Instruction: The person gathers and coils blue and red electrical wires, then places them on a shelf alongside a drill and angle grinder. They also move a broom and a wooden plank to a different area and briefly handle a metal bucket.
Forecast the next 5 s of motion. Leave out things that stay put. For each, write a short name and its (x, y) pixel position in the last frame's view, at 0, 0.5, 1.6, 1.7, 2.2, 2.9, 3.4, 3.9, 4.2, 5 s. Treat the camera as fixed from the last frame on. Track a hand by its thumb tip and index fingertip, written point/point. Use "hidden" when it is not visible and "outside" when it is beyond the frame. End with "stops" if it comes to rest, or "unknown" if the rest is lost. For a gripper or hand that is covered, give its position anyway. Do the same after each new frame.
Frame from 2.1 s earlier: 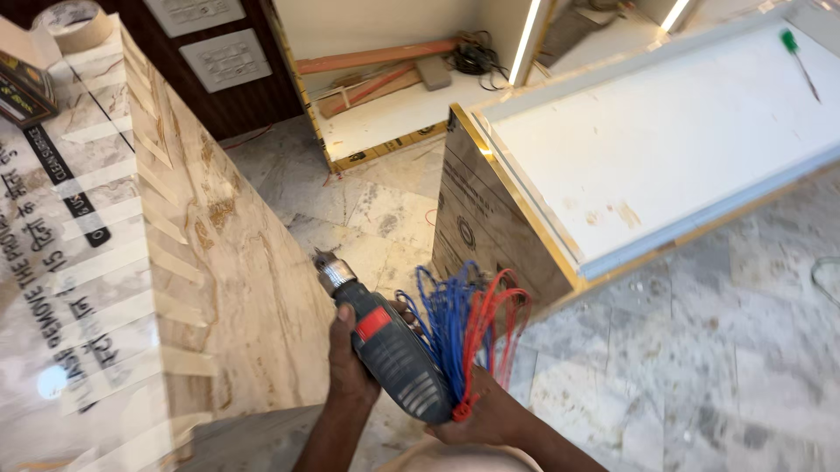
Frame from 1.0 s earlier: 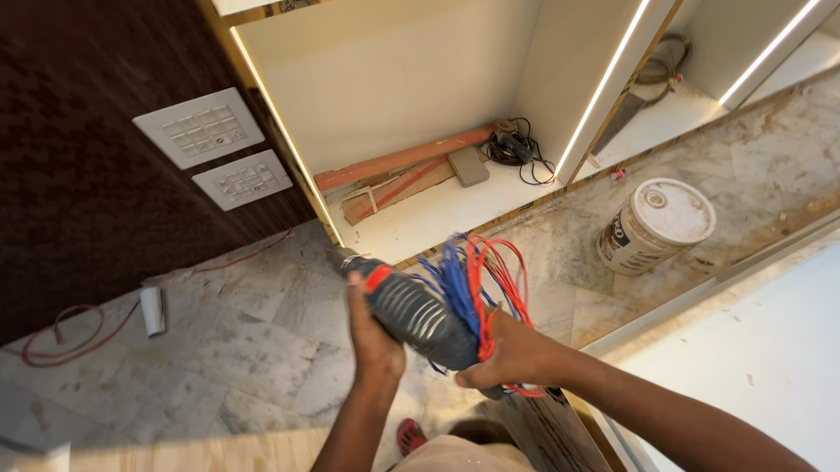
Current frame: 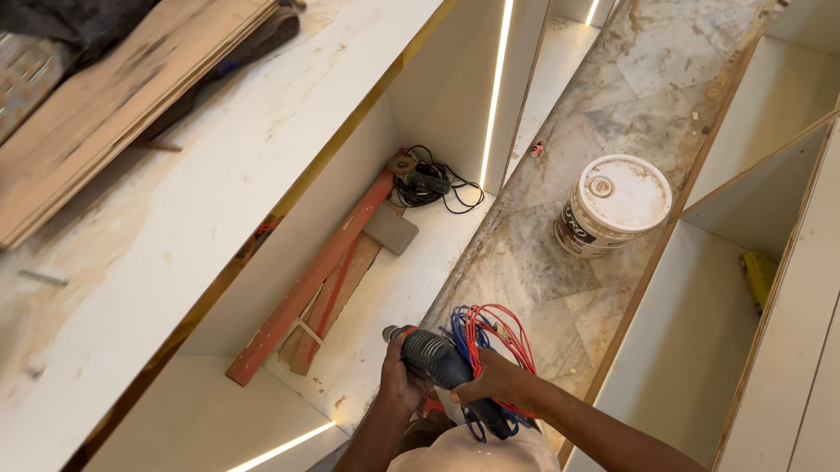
dark power drill with coiled blue and red wires: (446, 363) (421, 194) (319, 66) (321, 71) (320, 85) (316, 81) (337, 74) (357, 73) (353, 62) (341, 60)
flat grey rectangular panel: (390, 229) (390, 229) (390, 229) (390, 229) (293, 152) (285, 135) (304, 77) stops
left hand: (402, 332)/(418, 330) (394, 189)/(406, 196) (306, 69)/(302, 80) (308, 75)/(305, 85) (296, 128)/(296, 120) (287, 139)/(274, 125) (322, 101)/(309, 93) (335, 98)/(327, 101) (346, 86)/(335, 69) (357, 99)/(357, 84)
right hand: (455, 398)/(454, 369) (419, 225)/(424, 214) (339, 90)/(332, 95) (340, 93)/(334, 98) (339, 100)/(333, 109) (325, 99)/(329, 105) (343, 98)/(368, 88) (354, 97)/(384, 95) (359, 99)/(367, 80) (365, 115)/(369, 114)

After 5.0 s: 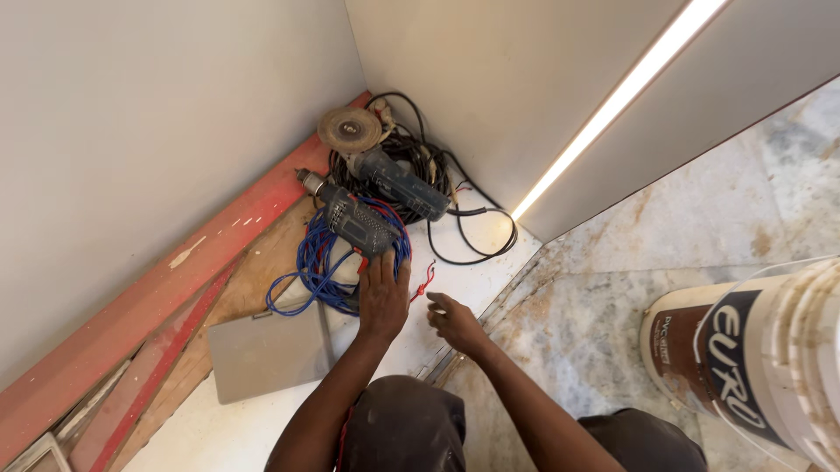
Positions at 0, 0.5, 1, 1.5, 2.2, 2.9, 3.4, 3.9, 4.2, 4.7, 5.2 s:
dark power drill with coiled blue and red wires: (354, 229) (376, 214) (383, 206) (382, 205) (372, 253) (372, 253) hidden hidden hidden hidden hidden
left hand: (404, 286)/(400, 257) (413, 283)/(373, 232) (403, 277)/(382, 223) (404, 278)/(379, 220) (458, 294)/(425, 265) outside unknown
right hand: (431, 312)/(431, 296) (418, 301)/(432, 266) (419, 308)/(429, 269) (416, 290)/(406, 275) (534, 307)/(536, 280) outside outside unknown

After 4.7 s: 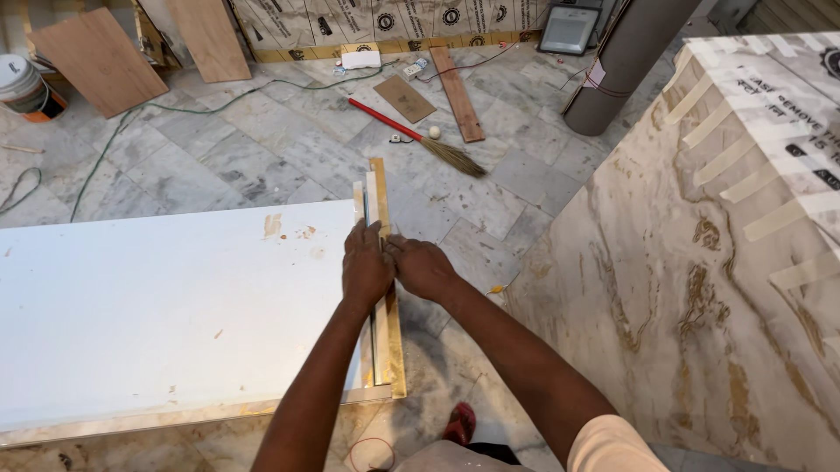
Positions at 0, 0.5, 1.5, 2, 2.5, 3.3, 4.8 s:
grass broom with red handle: (423, 139) (423, 139) (423, 139) (423, 139) (423, 139) (423, 139) (447, 161)
blue and white bulb holder with short wire: (396, 139) (396, 139) (396, 139) (396, 139) (396, 139) (396, 139) (434, 147)
left hand: (385, 253)/(375, 223) (394, 240)/(380, 226) (450, 43)/(450, 5) (430, 15)/outside (426, 64)/(426, 61) (430, 147)/(431, 146) (437, 151)/(436, 150)
right hand: (397, 261)/(389, 245) (395, 244)/(390, 238) (428, 85)/(419, 75) (425, 40)/(427, 43) (423, 58)/(425, 63) (446, 146)/(449, 147) (443, 167)/(437, 170)

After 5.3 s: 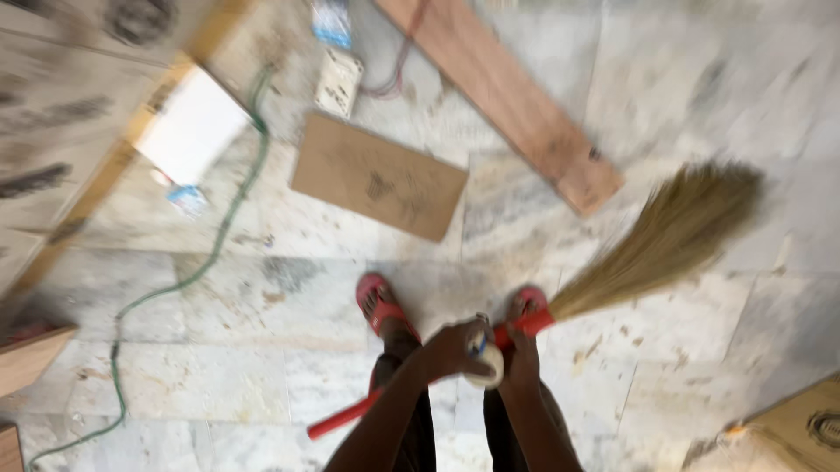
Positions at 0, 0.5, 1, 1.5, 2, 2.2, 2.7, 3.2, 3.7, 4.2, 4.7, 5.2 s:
grass broom with red handle: (541, 319) (418, 428) outside outside outside outside outside outside hidden hidden hidden hidden
blue and white bulb holder with short wire: (478, 344) hidden hidden hidden hidden hidden hidden hidden hidden outside outside outside
left hand: (492, 378)/(489, 345) outside outside unknown
right hand: (511, 330)/(519, 306) (365, 447)/(371, 406) outside outside outside outside outside outside outside unknown

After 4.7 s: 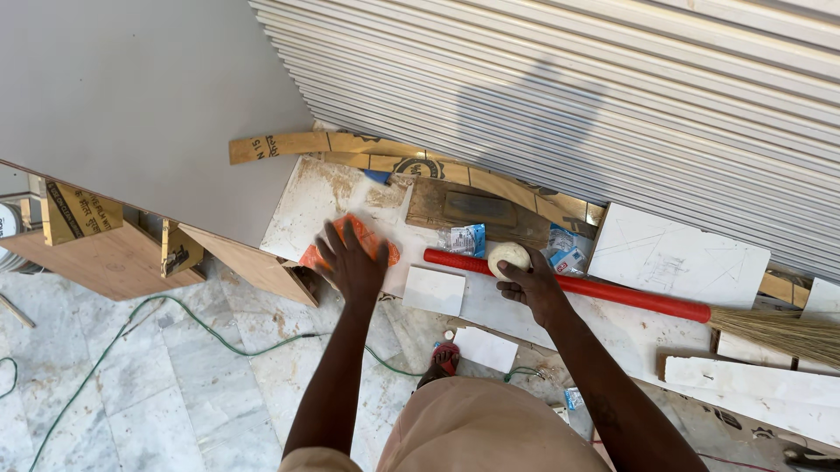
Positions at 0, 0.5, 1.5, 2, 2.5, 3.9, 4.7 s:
round off-white light bulb: (508, 261) (550, 244) (580, 214) (580, 214) (580, 214) hidden hidden
blue and white bulb holder with short wire: (377, 177) (377, 177) (361, 185) (354, 189) (380, 291) outside outside
small white laminated plywood block: (434, 291) (434, 291) (434, 291) (434, 291) (418, 292) outside outside
orange plastic packet: (346, 249) (362, 217) (367, 217) (367, 217) (367, 217) hidden hidden
left hand: (387, 246)/(350, 223) (409, 219)/(377, 193) (382, 180)/(364, 184) (356, 184)/(346, 190) (377, 289)/(377, 281) outside outside
right hand: (501, 263)/(512, 248) (546, 239)/(546, 234) (532, 341)/(542, 316) (466, 340)/(468, 319) (438, 326)/(438, 282) outside outside

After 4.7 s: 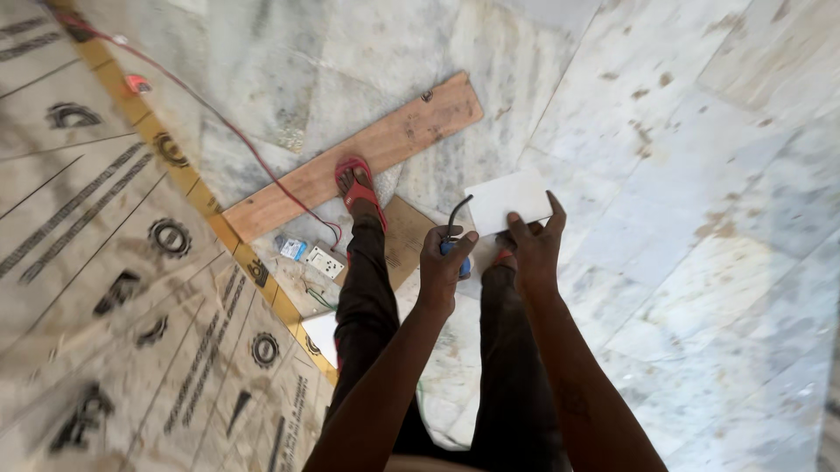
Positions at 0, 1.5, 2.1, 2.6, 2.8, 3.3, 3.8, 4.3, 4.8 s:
blue and white bulb holder with short wire: (455, 257) (421, 214) (423, 210) (423, 212) (421, 214) (420, 201) (415, 197) (408, 204) (388, 199)
small white laminated plywood block: (508, 202) (519, 47) (503, 43) (462, 60) (433, 88) (462, 71) (417, 103) (422, 96) (415, 138)
left hand: (472, 238)/(460, 233) (416, 200)/(424, 197) (419, 197)/(427, 194) (416, 199)/(422, 196) (414, 199)/(422, 194) (406, 193)/(415, 186) (416, 200)/(412, 188) (408, 202)/(404, 191) (395, 195)/(387, 190)
right hand: (512, 216)/(546, 194) (533, 70)/(568, 62) (514, 85)/(534, 82) (465, 100)/(479, 92) (451, 118)/(459, 101) (473, 111)/(488, 105) (439, 126)/(445, 112) (439, 123)/(455, 111) (436, 159)/(438, 153)

